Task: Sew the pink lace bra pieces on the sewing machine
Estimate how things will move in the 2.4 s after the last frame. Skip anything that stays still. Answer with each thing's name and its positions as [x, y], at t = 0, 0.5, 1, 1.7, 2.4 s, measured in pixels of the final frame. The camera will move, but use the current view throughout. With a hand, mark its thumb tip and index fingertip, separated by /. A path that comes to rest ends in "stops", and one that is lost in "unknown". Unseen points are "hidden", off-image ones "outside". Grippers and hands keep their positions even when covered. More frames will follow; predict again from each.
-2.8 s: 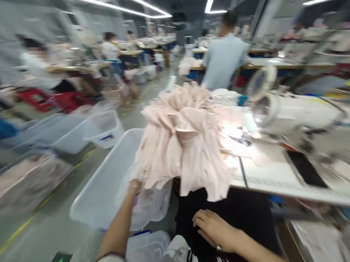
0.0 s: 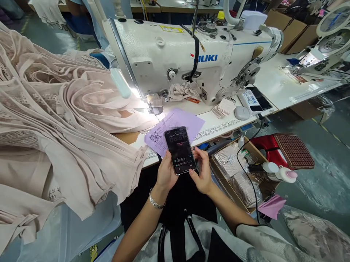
right hand: [190, 167]/[196, 148] [190, 162]/[194, 147] [190, 168]/[194, 148] [190, 162]/[193, 148] [190, 175]/[180, 156]

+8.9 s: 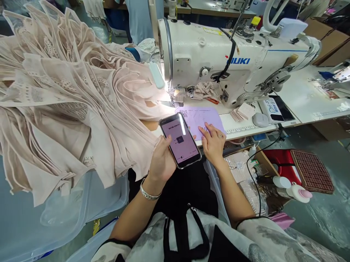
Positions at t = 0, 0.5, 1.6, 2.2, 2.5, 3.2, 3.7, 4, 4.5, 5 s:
black smartphone in clear case: [180, 140] [183, 140] [183, 139] [187, 145] [188, 141] [190, 142] [184, 134] stops
left hand: [175, 132]/[181, 125] [173, 135]/[183, 127] [175, 131]/[183, 126] [170, 125]/[191, 124] [170, 121]/[192, 120] [174, 122]/[195, 124] [173, 127]/[186, 125] [173, 130]/[187, 129] stops
right hand: [203, 136]/[198, 128] [203, 136]/[198, 128] [204, 135]/[199, 128] [203, 136]/[198, 128] [204, 135]/[198, 128] [203, 136]/[198, 128] [204, 136]/[198, 128] [207, 136]/[204, 127] [195, 146]/[190, 134] [198, 149]/[190, 135]

